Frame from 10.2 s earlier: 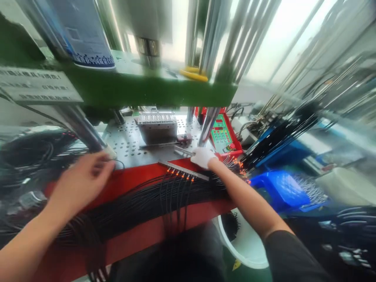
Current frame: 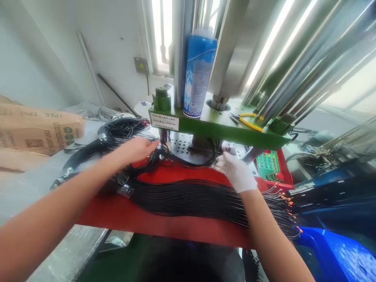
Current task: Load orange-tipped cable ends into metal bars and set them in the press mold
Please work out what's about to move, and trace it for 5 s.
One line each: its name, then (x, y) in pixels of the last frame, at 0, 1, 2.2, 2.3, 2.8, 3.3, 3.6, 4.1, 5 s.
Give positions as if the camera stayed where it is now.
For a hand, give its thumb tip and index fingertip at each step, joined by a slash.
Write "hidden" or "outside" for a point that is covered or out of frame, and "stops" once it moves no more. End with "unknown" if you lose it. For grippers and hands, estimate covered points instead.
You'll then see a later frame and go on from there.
small bunch of orange-tipped black cables: (197, 164) (185, 149) stops
small bunch of orange-tipped black cables: hidden hidden hidden hidden (182, 178) (172, 172) (173, 171) (172, 173) (189, 174)
left hand: (156, 145)/(147, 155) (165, 168)/(154, 149) (162, 187)/(159, 182) (163, 190)/(160, 184) (164, 181)/(162, 183) (164, 169)/(160, 178) (164, 171)/(161, 177) (154, 191)/(156, 185) (181, 187)/(183, 178)
right hand: (225, 155)/(221, 160) (201, 188)/(204, 185) (214, 178)/(213, 175) (214, 178)/(214, 174) (205, 174)/(206, 168) (185, 176)/(184, 178) (187, 179)/(188, 183) (191, 174)/(191, 172) (199, 180)/(202, 182)

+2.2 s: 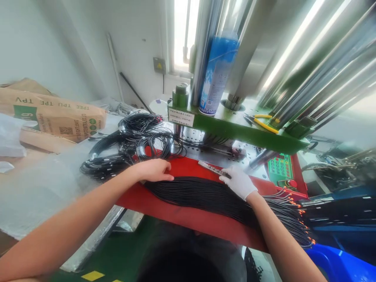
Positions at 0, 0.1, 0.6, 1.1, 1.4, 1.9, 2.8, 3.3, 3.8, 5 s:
small bunch of orange-tipped black cables: hidden hidden (191, 170) (183, 163) (184, 162) (183, 164) (199, 166) (254, 199) (250, 215) (234, 202)
left hand: (173, 176)/(170, 172) (174, 179)/(171, 174) (175, 171)/(173, 173) (177, 159)/(172, 167) (177, 160)/(173, 166) (166, 179)/(167, 173) (192, 176)/(193, 169) (225, 207)/(215, 205) (253, 217)/(255, 233) (244, 200)/(242, 209)
right hand: (222, 174)/(221, 172) (222, 174)/(222, 171) (214, 169)/(215, 163) (195, 169)/(193, 171) (196, 171)/(197, 176) (200, 167)/(200, 166) (208, 172)/(211, 175) unknown

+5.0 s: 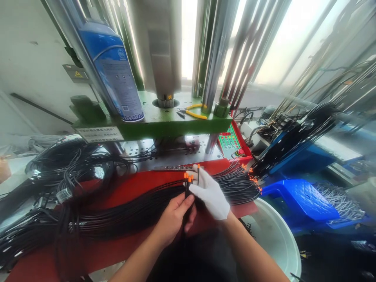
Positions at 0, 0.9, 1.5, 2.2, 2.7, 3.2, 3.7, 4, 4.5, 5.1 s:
metal bar with pins: (176, 168) (176, 168) (172, 169) (187, 161) (187, 160) (181, 159) (182, 158) (181, 159) stops
small bunch of orange-tipped black cables: (187, 204) (184, 216) (152, 201) (165, 197) (172, 196) (173, 198) (171, 199) stops
left hand: (195, 196)/(198, 205) (192, 199)/(196, 214) (165, 183)/(168, 187) (179, 179)/(179, 187) (184, 180)/(183, 192) (186, 179)/(182, 190) (182, 179)/(181, 186) (183, 180)/(181, 187) (177, 174)/(176, 178) (179, 176)/(173, 184)
right hand: (193, 184)/(194, 165) (184, 193)/(174, 185) (185, 172)/(188, 168) (187, 159)/(183, 165) (187, 161)/(179, 158) (185, 165)/(179, 159) (185, 163)/(178, 160) (184, 165)/(177, 162) stops

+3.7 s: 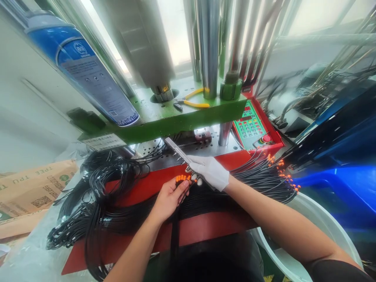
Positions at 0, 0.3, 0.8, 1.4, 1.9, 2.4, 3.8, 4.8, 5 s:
left hand: (188, 182)/(188, 188) (189, 183)/(189, 190) (182, 176)/(183, 179) (184, 179)/(179, 187) (186, 179)/(185, 183) (172, 173)/(179, 176) (183, 179)/(185, 179) (175, 176)/(179, 185) (175, 176)/(178, 186)
right hand: (189, 164)/(183, 160) (189, 167)/(182, 162) (189, 167)/(183, 160) (188, 168)/(180, 163) (188, 170)/(182, 160) (188, 177)/(184, 172) (187, 180)/(182, 175) (184, 182)/(182, 176) (184, 183)/(181, 176)

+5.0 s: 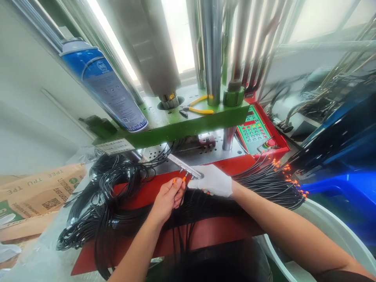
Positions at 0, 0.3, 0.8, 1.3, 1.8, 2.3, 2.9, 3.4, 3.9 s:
metal bar with pins: (188, 168) (189, 168) (189, 171) (189, 172) (189, 172) (189, 174) (197, 185) (208, 185) (208, 185)
metal bar with pins: hidden hidden (177, 122) (177, 122) (177, 122) (177, 122) (177, 122) (177, 122) (191, 137)
small bunch of orange-tipped black cables: (160, 157) (160, 157) (160, 157) (160, 157) (160, 157) (160, 157) (160, 157) (160, 157) (171, 165)
small bunch of orange-tipped black cables: (182, 207) (183, 207) (185, 208) (186, 208) (186, 208) (187, 209) (195, 204) (200, 205) (200, 205)
left hand: (181, 179)/(184, 189) (183, 178)/(185, 188) (176, 174)/(181, 182) (179, 181)/(181, 186) (178, 182)/(181, 189) (182, 181)/(184, 186) (172, 160)/(164, 152) (159, 163)/(162, 162) (174, 214)/(177, 203)
right hand: (190, 186)/(187, 179) (190, 185)/(188, 180) (191, 187)/(187, 180) (191, 188)/(187, 181) (191, 188)/(186, 182) (192, 188)/(187, 179) (194, 180)/(202, 184) unknown

